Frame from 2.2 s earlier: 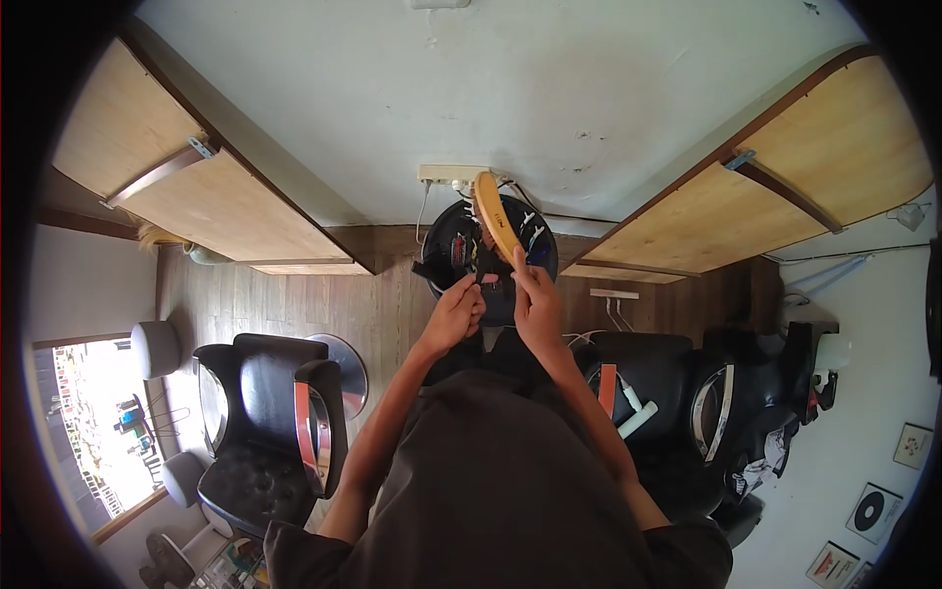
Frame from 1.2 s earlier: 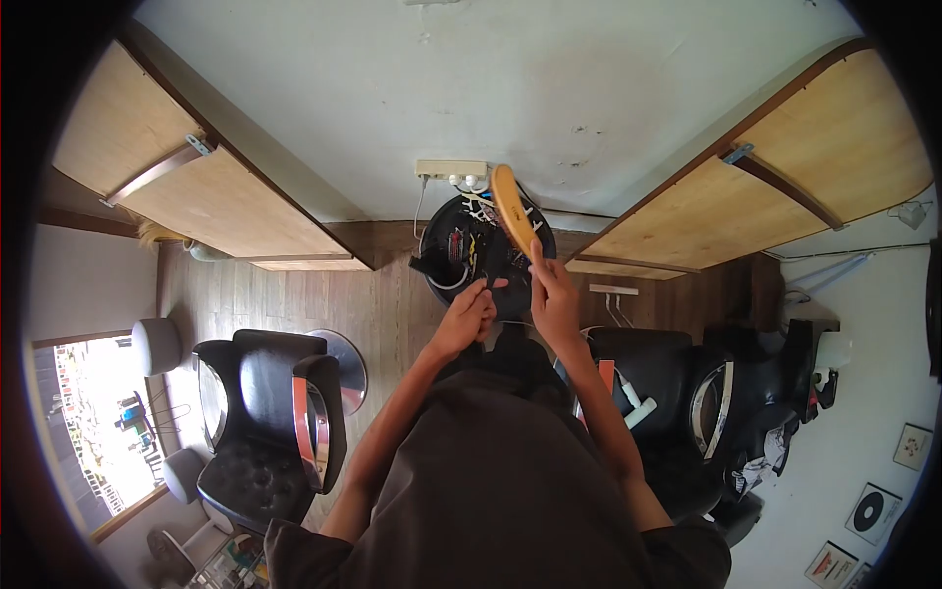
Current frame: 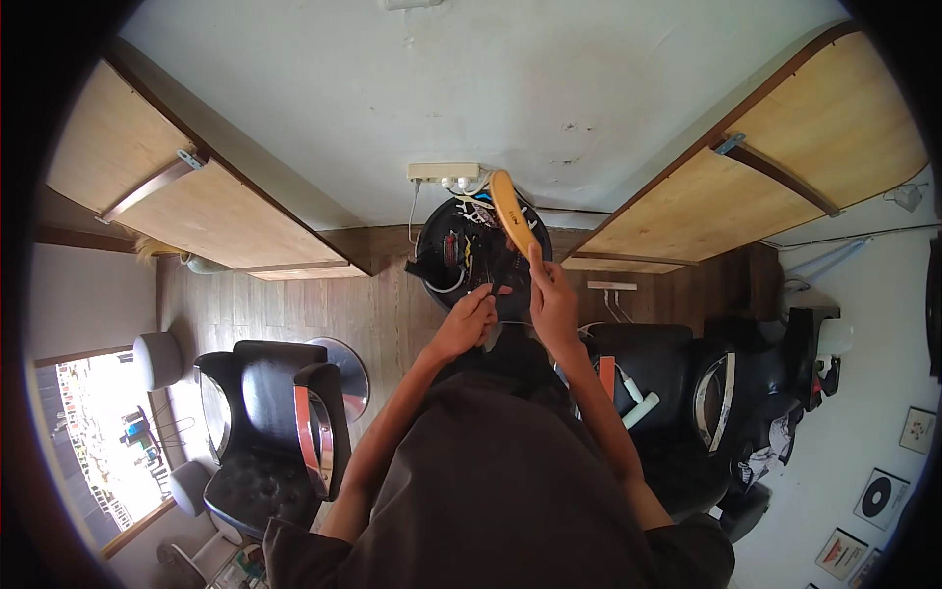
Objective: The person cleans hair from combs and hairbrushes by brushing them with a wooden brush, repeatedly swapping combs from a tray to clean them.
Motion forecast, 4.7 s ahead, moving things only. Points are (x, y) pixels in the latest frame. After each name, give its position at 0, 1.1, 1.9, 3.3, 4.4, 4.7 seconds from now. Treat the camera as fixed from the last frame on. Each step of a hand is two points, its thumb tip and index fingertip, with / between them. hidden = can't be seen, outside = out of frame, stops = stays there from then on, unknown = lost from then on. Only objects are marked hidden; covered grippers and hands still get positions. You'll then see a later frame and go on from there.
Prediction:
wooden brush: (514, 218) (489, 248) (481, 264) (515, 213) (492, 231) (518, 222)
right hand: (534, 280)/(534, 245) (527, 304)/(522, 271) (520, 318)/(512, 285) (537, 274)/(537, 240) (517, 297)/(515, 261) (528, 290)/(531, 252)

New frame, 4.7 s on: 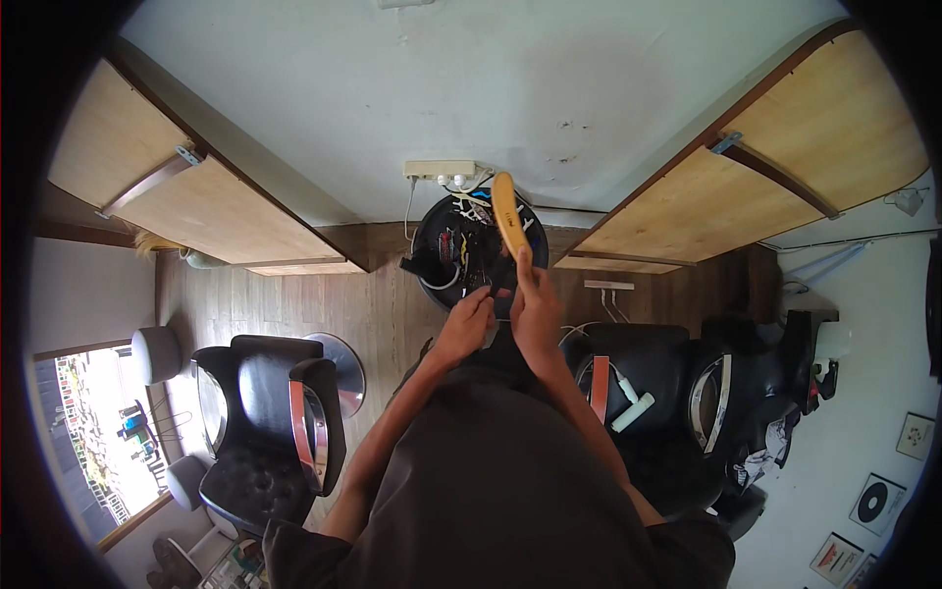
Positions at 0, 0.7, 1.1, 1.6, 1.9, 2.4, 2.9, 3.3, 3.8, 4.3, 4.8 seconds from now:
wooden brush: (509, 219) (518, 212) (506, 218) (484, 231) (510, 208) (479, 226) (494, 211) (505, 217) (498, 229) (493, 241) (485, 252)
right hand: (519, 287)/(522, 249) (531, 281)/(535, 240) (523, 285)/(524, 246) (517, 296)/(510, 259) (530, 271)/(529, 233) (516, 286)/(507, 251) (518, 275)/(514, 239) (528, 280)/(526, 244) (528, 290)/(523, 257) (524, 301)/(518, 266) (526, 306)/(520, 273)

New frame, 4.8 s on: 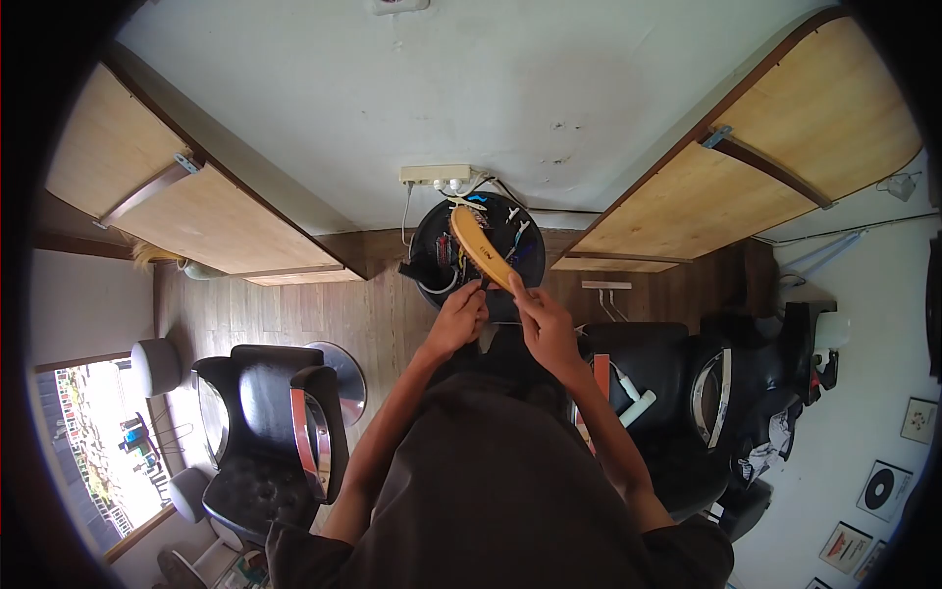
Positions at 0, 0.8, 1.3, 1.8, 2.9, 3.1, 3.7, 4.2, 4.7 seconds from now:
wooden brush: (483, 252) (507, 231) (497, 236) (485, 255) (474, 253) (480, 242) (504, 214) (478, 251) (511, 210)
black comb: (489, 275) (491, 272) (475, 264) (468, 270) (465, 266) (464, 266) (474, 267) (481, 262) (488, 258)
left hand: (482, 293)/(498, 289) (488, 298)/(504, 294) (471, 289)/(477, 286) (468, 288)/(476, 287) (454, 275)/(464, 281) (459, 277)/(468, 285) (467, 293)/(475, 290) (460, 282)/(463, 256) (477, 295)/(483, 267)
right hand: (526, 304)/(518, 271) (538, 289)/(532, 257) (531, 293)/(525, 263) (514, 314)/(509, 284) (506, 310)/(502, 279) (505, 302)/(505, 271) (523, 274)/(525, 236) (505, 311)/(503, 273) (531, 270)/(532, 233)

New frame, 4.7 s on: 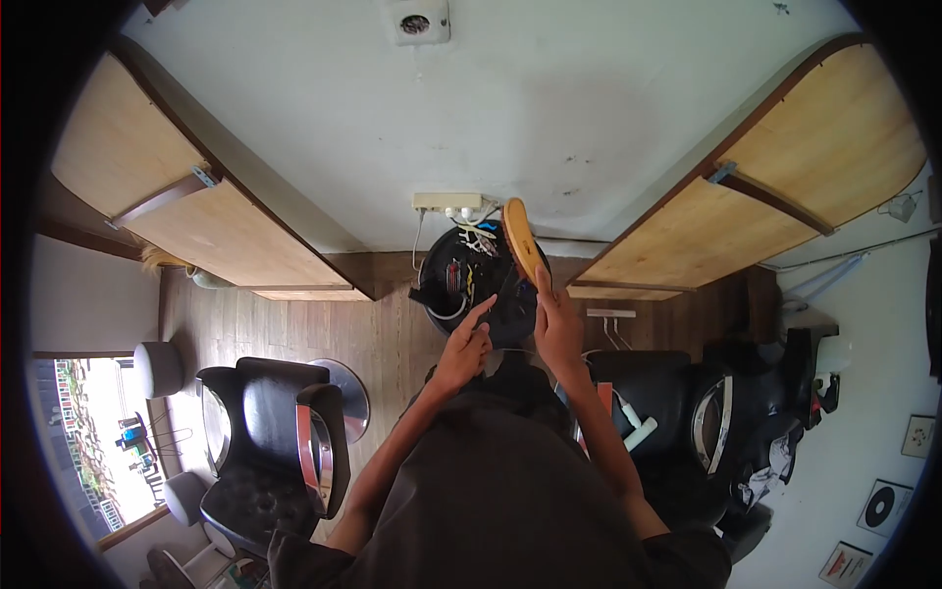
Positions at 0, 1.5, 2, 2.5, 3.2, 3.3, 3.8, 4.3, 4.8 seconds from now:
wooden brush: (523, 244) (505, 274) (505, 251) (510, 249) (504, 261) (507, 255) (491, 276) (515, 270) (542, 267)
left hand: (487, 326)/(494, 299) (491, 313)/(494, 289) (489, 322)/(493, 295) (493, 333)/(500, 305) (482, 331)/(483, 303) (485, 336)/(487, 308) (473, 325)/(474, 300) (491, 332)/(492, 307) (516, 335)/(515, 310)
right hand: (540, 303)/(542, 268) (526, 335)/(528, 299) (524, 313)/(529, 277) (526, 309)/(527, 275) (520, 322)/(522, 288) (523, 315)/(525, 281) (512, 335)/(510, 303) (535, 329)/(534, 299) (563, 325)/(565, 297)

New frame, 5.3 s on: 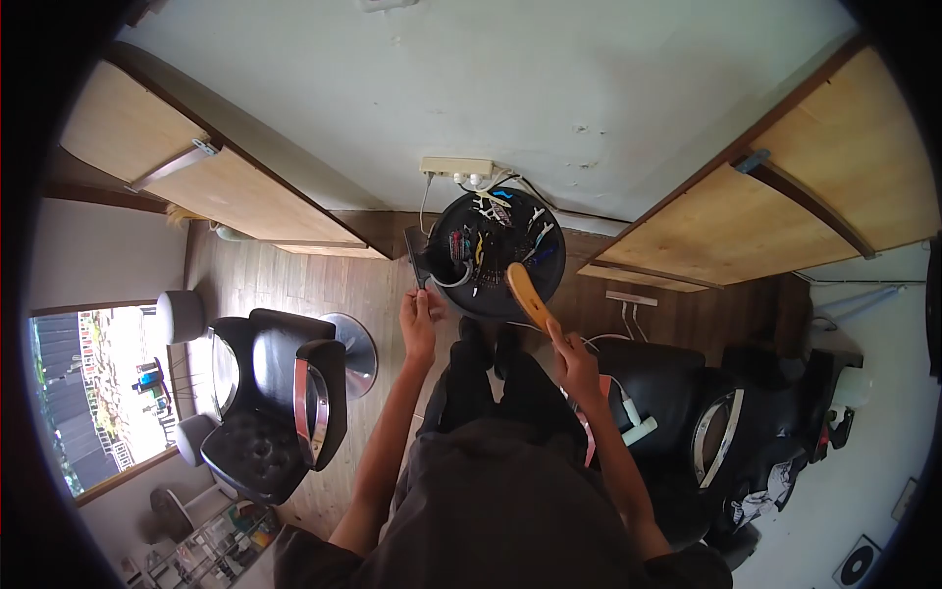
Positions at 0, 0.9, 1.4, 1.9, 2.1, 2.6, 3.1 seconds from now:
wooden brush: (531, 302) (513, 327) (521, 333) (536, 339) (540, 339) (541, 340) (546, 328)
black comb: (417, 258) (433, 272) (443, 273) stops
wide black comb: hidden (493, 247) (493, 247) (500, 249) (502, 249) (508, 251) (509, 282)
left hand: (421, 289)/(428, 289) (445, 262)/(438, 260) (447, 276)/(440, 272) (515, 249)/(503, 240) (516, 250)/(503, 239) (516, 268)/(508, 269) (514, 302)/(519, 306)
right hand: (555, 349)/(549, 322) (524, 358)/(523, 336) (528, 362)/(530, 343) (537, 366)/(542, 351) (541, 366)/(547, 350) (540, 367)/(546, 352) (543, 354)/(551, 343)

